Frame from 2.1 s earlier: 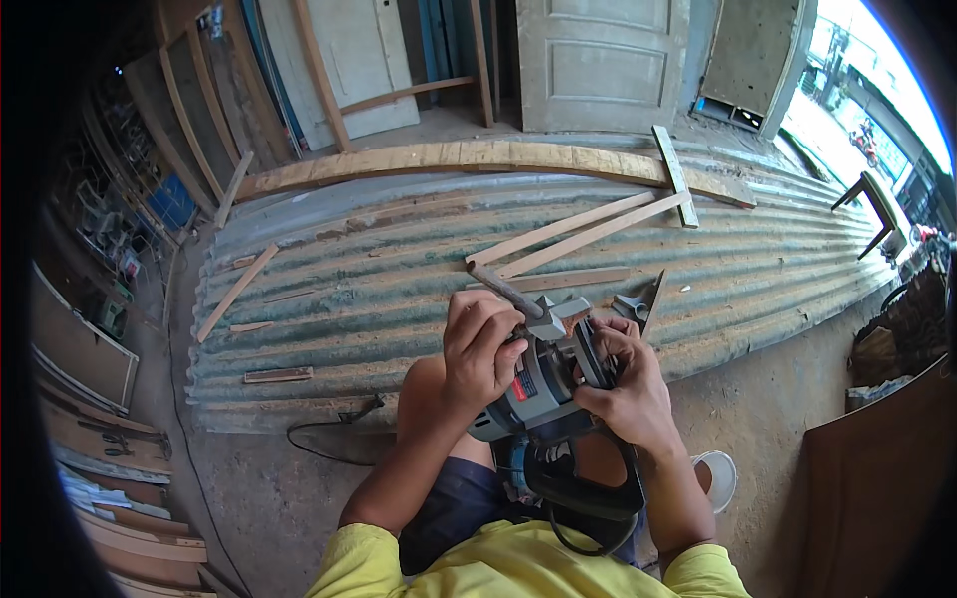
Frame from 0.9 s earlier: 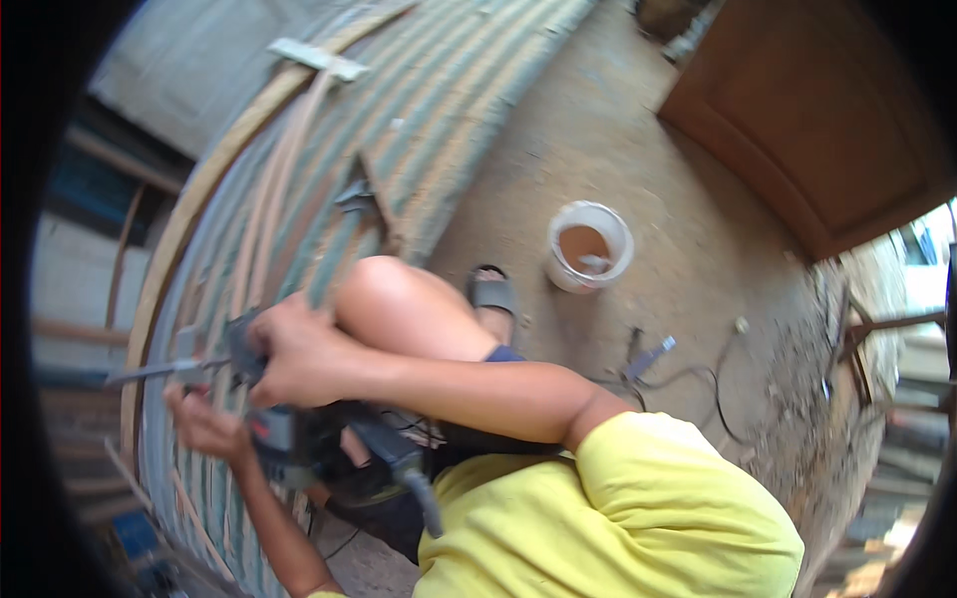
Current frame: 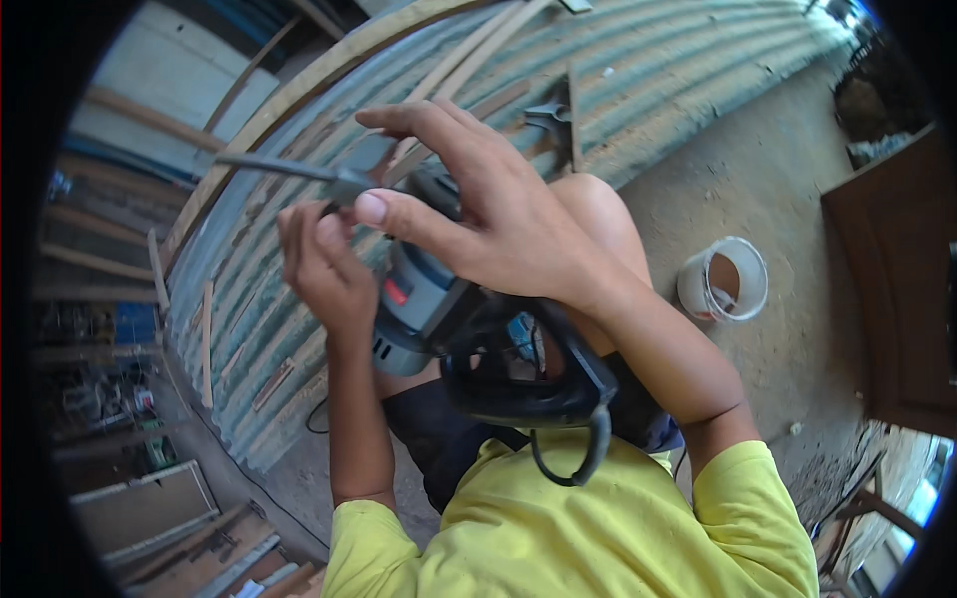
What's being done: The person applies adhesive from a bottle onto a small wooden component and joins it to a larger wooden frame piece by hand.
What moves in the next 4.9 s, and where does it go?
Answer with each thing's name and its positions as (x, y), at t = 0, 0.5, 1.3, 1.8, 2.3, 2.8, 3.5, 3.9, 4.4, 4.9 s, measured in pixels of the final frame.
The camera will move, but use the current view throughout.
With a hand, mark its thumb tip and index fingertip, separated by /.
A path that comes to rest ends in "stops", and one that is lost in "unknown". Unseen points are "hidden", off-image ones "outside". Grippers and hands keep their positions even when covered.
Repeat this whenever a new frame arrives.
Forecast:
grey electric router: (434, 299) (395, 331) (419, 363) (410, 321) (442, 320) (448, 305) (370, 332) (374, 325) (401, 327) (407, 323)
small broken metal bracket: (359, 169) (362, 223) (415, 249) (447, 232) (489, 222) (495, 207) (396, 242) (408, 232) (406, 225) (399, 221)
metal router edge guide with wooden strip: (559, 118) (559, 118) (559, 118) (559, 118) (559, 118) (559, 118) (573, 117) (646, 122) (703, 142) (659, 125)
left hand: (329, 210)/(339, 215) (369, 260)/(339, 274) (401, 310)/(416, 285) (466, 302)/(527, 280) (504, 274)/(556, 279) (506, 259)/(561, 263) (416, 290)/(443, 262) (416, 276)/(446, 252) (433, 264)/(474, 248) (387, 271)/(479, 225)
right hand: (374, 214)/(381, 125) (367, 265)/(319, 184) (420, 299)/(483, 309) (462, 275)/(518, 305) (520, 291)/(537, 300) (526, 271)/(548, 295) (570, 151)/(597, 142) (638, 170)/(621, 145) (761, 116)/(695, 39) (106, 191)/(235, 14)

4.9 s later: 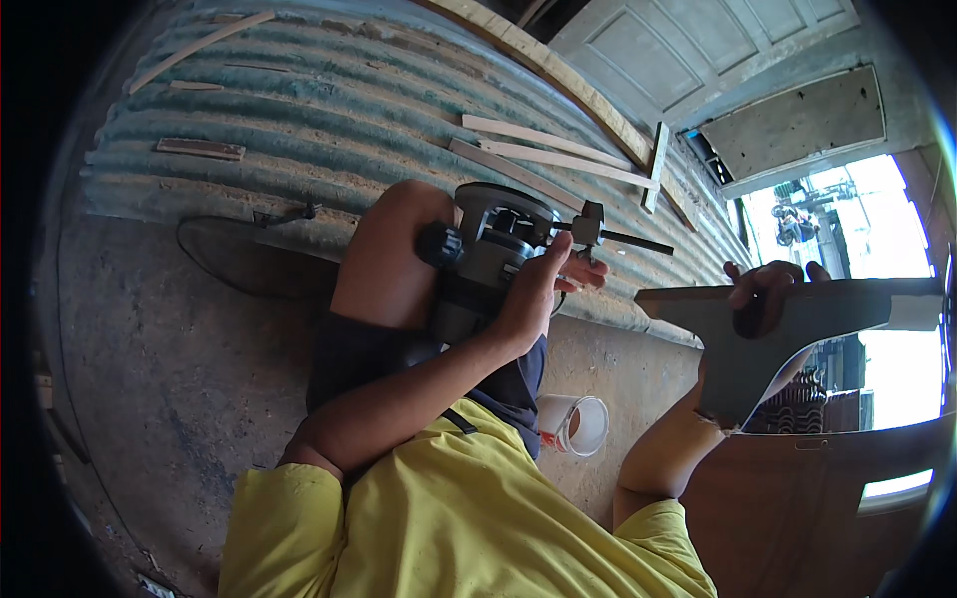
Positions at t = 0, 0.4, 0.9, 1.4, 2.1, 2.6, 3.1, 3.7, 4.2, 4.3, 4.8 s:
grey electric router: (486, 262) (501, 261) (499, 266) (501, 268) (509, 270) (510, 267) (509, 264) (504, 263) (505, 264) (515, 270) (486, 269)
small broken metal bracket: (588, 224) (605, 245) (607, 252) (609, 251) (613, 255) (615, 251) (615, 249) (607, 246) (608, 247) (618, 252) (583, 241)
metal router edge guide with wooden strip: (770, 329) (737, 316) (748, 358) (697, 314) (760, 406) (766, 406) (763, 403) (721, 332) (697, 312) (724, 370) (659, 306)
left hand: (559, 234)/(601, 272) (594, 235)/(614, 274) (594, 246)/(613, 279) (594, 244)/(621, 280) (595, 259)/(616, 286) (599, 257)/(622, 285) (597, 255)/(621, 281) (588, 250)/(615, 274) (592, 254)/(619, 275) (602, 257)/(628, 282) (597, 294)/(580, 292)
right hand: (806, 291)/(796, 263) (750, 293)/(765, 276) (780, 370)/(770, 334) (726, 377)/(734, 307) (776, 371)/(781, 334) (779, 360)/(756, 334) (775, 374)/(775, 334) (756, 330)/(739, 297) (740, 308)/(704, 278) (771, 353)/(747, 321) (663, 305)/(677, 299)

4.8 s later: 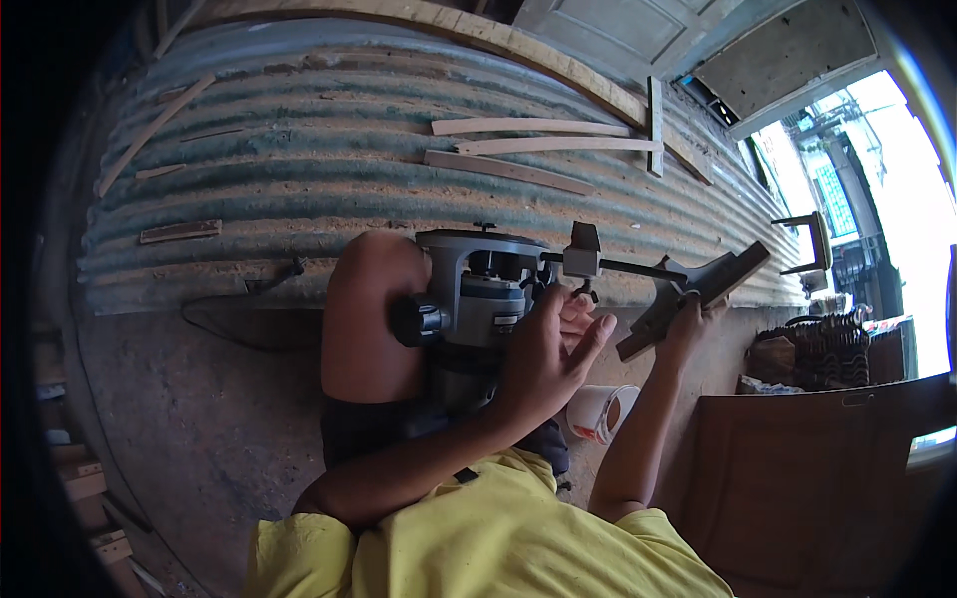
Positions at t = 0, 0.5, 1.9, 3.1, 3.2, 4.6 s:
grey electric router: (478, 306) (492, 288) (517, 330) (517, 307) (519, 302) (509, 189)
small broken metal bracket: (582, 254) (565, 256) (595, 260) (693, 345) (694, 350) (558, 211)
metal router edge guide with wooden strip: (688, 295) (607, 240) hidden (660, 254) (660, 254) (620, 234)
left hand: (604, 316)/(588, 312) (532, 284)/(597, 334) (549, 292)/(566, 260) (557, 218)/(554, 217) (547, 202)/(545, 204) (560, 222)/(566, 206)
right hand: (692, 294)/(707, 284) (625, 232)/(637, 226) (574, 290)/(595, 250) (680, 330)/(689, 321) (682, 337)/(691, 328) (614, 211)/(614, 196)

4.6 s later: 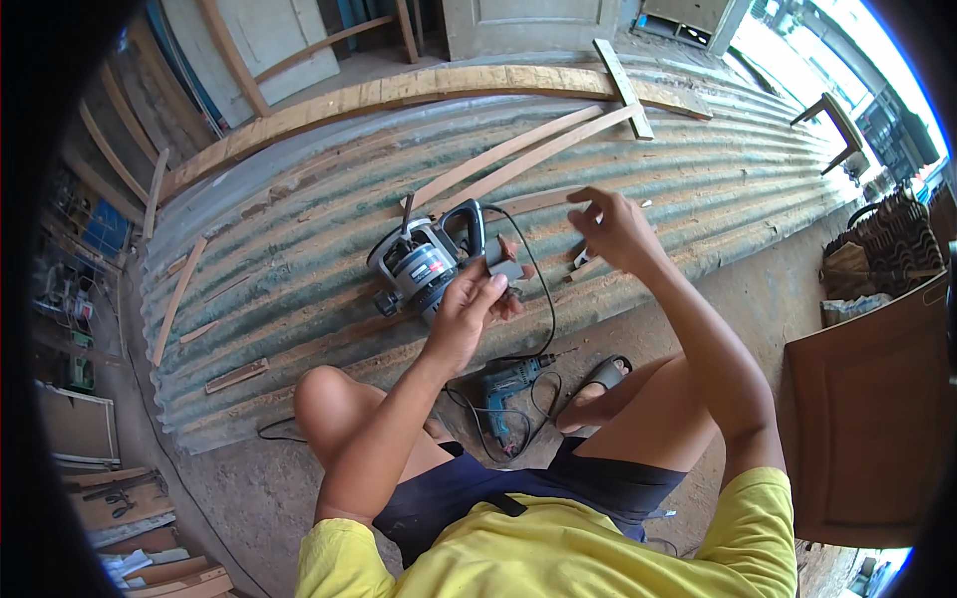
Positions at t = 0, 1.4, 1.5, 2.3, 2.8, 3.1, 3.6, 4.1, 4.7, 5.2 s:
small broken metal bracket: (504, 265) (391, 230) (394, 246) (405, 293) (417, 286) (428, 283) (431, 286) (427, 307) (430, 330) (431, 335)
metal router edge guide with wooden strip: (592, 244) (548, 213) (546, 211) (528, 241) (523, 241) (522, 243) (522, 246) (513, 245) (529, 233) (535, 240)
left hand: (505, 278)/(514, 251) (419, 253)/(425, 238) (423, 264)/(425, 246) (437, 315)/(406, 277) (443, 308)/(420, 270) (451, 302)/(430, 262) (456, 309)/(428, 263) (461, 325)/(426, 277) (469, 339)/(430, 295) (472, 346)/(426, 297)
right hand: (577, 221)/(576, 202) (570, 200)/(511, 186) (570, 208)/(509, 190) (539, 252)/(544, 196) (528, 244)/(533, 196) (523, 252)/(532, 201) (522, 257)/(534, 202) (518, 268)/(531, 199) (525, 290)/(552, 198) (528, 297)/(559, 201)

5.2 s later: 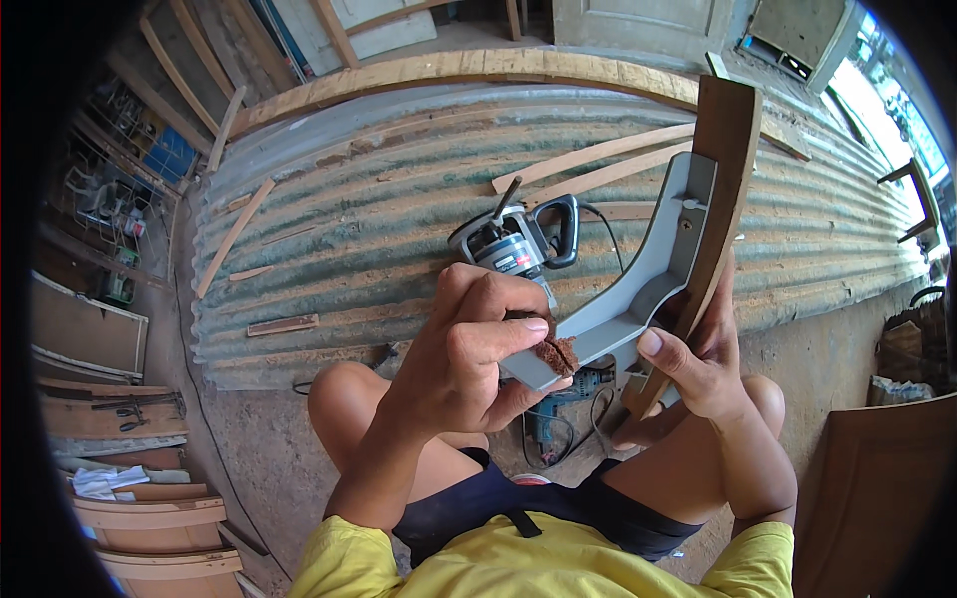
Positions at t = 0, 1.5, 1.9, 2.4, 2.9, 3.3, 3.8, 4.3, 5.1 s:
small broken metal bracket: (531, 362) (522, 343) (528, 368) (546, 374) (545, 360) (532, 342) (528, 333) (548, 356) (543, 350)
metal router edge guide with wooden strip: (668, 277) (667, 276) (684, 284) (708, 301) (713, 315) (698, 281) (686, 291) (650, 318) (637, 337)
left hand: (568, 377)/(543, 324) (546, 351)/(521, 314) (557, 374)/(528, 347) (586, 406)/(566, 339) (593, 400)/(553, 355) (562, 406)/(516, 282) (485, 361)/(526, 265) (548, 402)/(538, 288) (542, 314)/(572, 314)
right hand: (642, 337)/(689, 232) (635, 333)/(685, 244) (637, 347)/(676, 251) (638, 356)/(663, 282) (641, 357)/(687, 282) (664, 337)/(675, 246) (667, 326)/(674, 246) (662, 315)/(645, 248) (652, 298)/(594, 311)

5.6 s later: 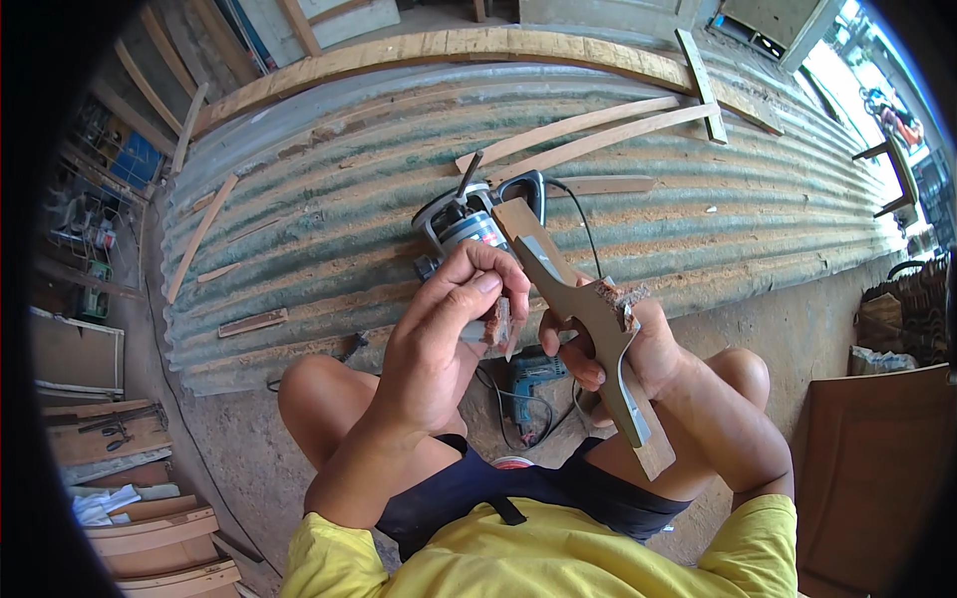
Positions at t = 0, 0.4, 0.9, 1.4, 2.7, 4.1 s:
small broken metal bracket: (496, 323) (493, 314) (476, 312) (480, 294) (455, 255) (456, 222)
metal router edge guide with wooden strip: (595, 321) (596, 317) (616, 304) (619, 292) (628, 246) (621, 251)
left hand: (484, 271)/(517, 281) (456, 300)/(492, 274) (427, 251)/(488, 287) (481, 278)/(496, 273) (453, 244)/(460, 238) (459, 192)/(464, 200)
right hand: (599, 287)/(543, 287) (601, 269)/(555, 266) (633, 247)/(590, 228) (628, 271)/(622, 209) (628, 217)/(640, 206) (696, 431)/(702, 433)

